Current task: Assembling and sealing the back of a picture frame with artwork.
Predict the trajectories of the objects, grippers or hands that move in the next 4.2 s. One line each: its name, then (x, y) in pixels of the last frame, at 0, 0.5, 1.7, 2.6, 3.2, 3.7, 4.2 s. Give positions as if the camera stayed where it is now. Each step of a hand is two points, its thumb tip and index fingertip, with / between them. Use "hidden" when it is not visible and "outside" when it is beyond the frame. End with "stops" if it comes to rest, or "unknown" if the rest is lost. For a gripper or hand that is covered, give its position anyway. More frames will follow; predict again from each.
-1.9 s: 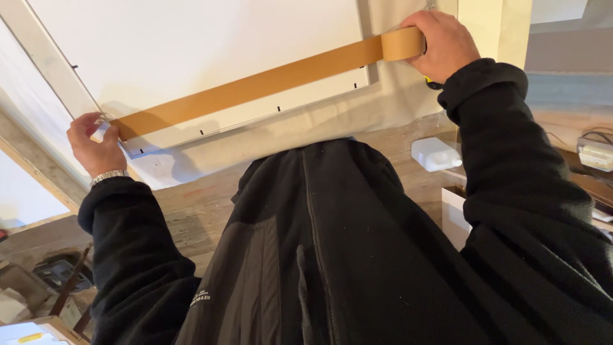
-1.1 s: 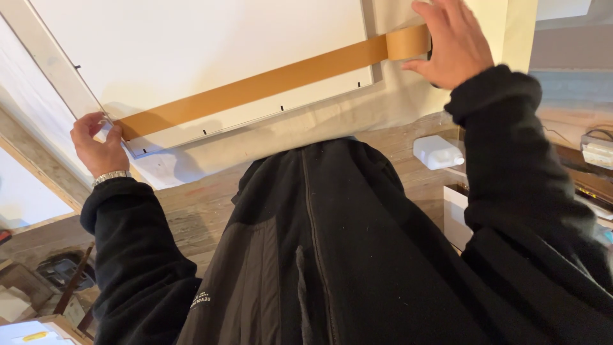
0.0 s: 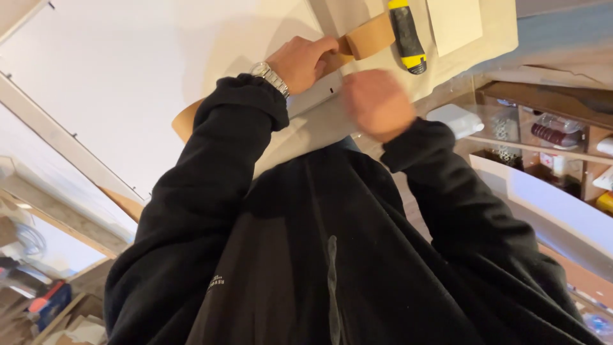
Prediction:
strip of brown paper tape: (330, 59) (331, 59) (330, 63) (327, 59) (326, 58) (199, 109) (203, 108)
yellow and black utility knife: (407, 34) (429, 27) (343, 80) (351, 98) (368, 107) (410, 6) outside
left hand: (323, 60)/(333, 48) (322, 58)/(336, 48) (326, 56)/(335, 49) (324, 56)/(332, 47) (322, 56)/(332, 46) (334, 55)/(322, 43) (335, 48)/(324, 50)
right hand: (350, 98)/(351, 81) (419, 52)/(433, 27) (348, 111)/(348, 78) (354, 126)/(355, 96) (369, 133)/(373, 103) (408, 30)/outside (378, 45)/(366, 6)

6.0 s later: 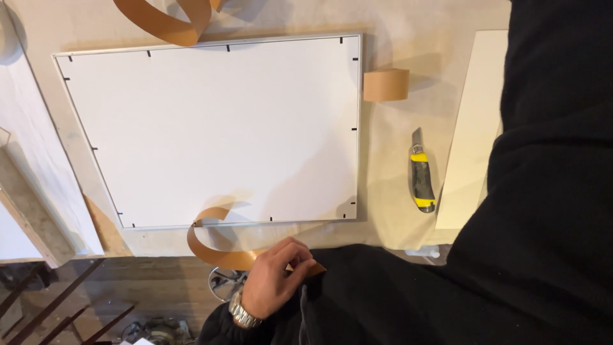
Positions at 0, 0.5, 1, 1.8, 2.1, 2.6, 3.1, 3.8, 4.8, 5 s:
strip of brown paper tape: (213, 255) (217, 249) (264, 268) (178, 310) (182, 288) (168, 253) (172, 260) (169, 255) (180, 267) (180, 267)
wide white board strip with pencil marks: hidden hidden (471, 155) (254, 274) (248, 256) (249, 243) stops
plain cream mat board strip: (476, 125) (476, 125) (476, 125) (476, 125) (476, 125) (476, 125) (476, 125) (476, 125) (464, 153) (452, 164)
left hand: (312, 260)/(306, 259) (308, 266)/(303, 263) (214, 297)/(216, 293) (174, 274)/(167, 251) (167, 259)/(154, 237) (162, 241)/(141, 231) (160, 241)/(145, 231) (164, 240)/(150, 233) (161, 247)/(140, 240) (160, 249)/(138, 243)

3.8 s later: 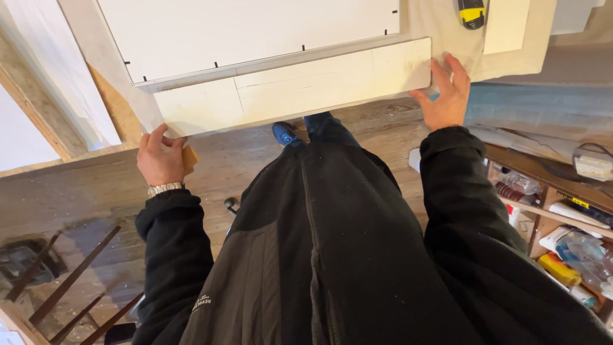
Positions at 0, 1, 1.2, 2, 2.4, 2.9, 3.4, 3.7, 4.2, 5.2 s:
strip of brown paper tape: (190, 157) (202, 173) (202, 175) (199, 193) (224, 179) (252, 165) (291, 155) (305, 167) outside (99, 26)
plain cream mat board strip: (507, 25) outside outside outside stops
left hand: (183, 140)/(167, 128) (179, 150)/(155, 139) (178, 153)/(153, 145) (173, 162)/(167, 164) (212, 144)/(219, 145) (170, 129)/(193, 112) (232, 144)/(229, 144) (157, 118)/(152, 112) (238, 99)/(239, 75) unknown
right hand: (411, 95)/(433, 64) (520, 11)/(515, 10) outside (405, 173)/(410, 169) (383, 128)/(385, 137) (275, 155)/(266, 154) (294, 144)/(295, 156) (342, 145)/(341, 148) (258, 98)/(238, 48) (250, 75)/(233, 80)

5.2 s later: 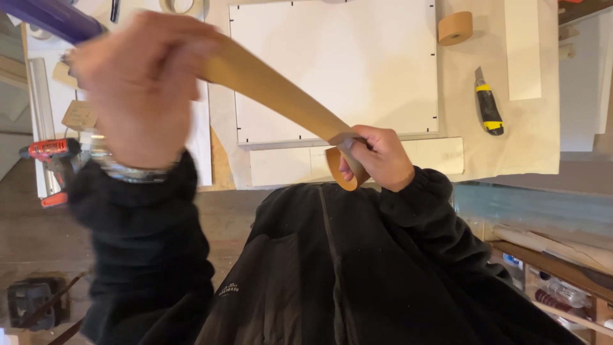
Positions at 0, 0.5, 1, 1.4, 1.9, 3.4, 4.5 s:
strip of brown paper tape: (297, 103) (176, 87) (188, 107) (305, 117) (323, 151) (345, 161) (357, 166)
right hand: (348, 141)/(335, 144) (352, 149)/(342, 153) (410, 124)/(416, 105) (327, 143)/(327, 129) (332, 161)/(337, 157) (440, 154)/(448, 147) (463, 140)/(477, 134)

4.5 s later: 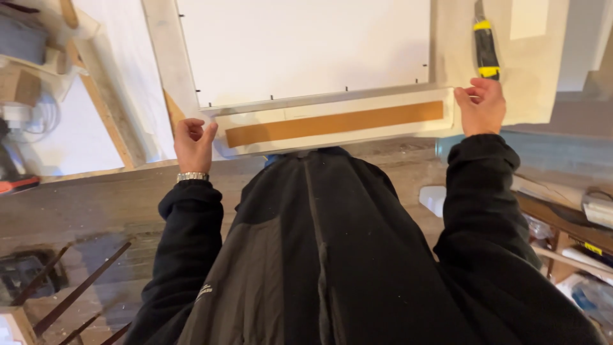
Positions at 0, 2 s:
left hand: (214, 125)/(201, 125) (204, 137)/(175, 105)

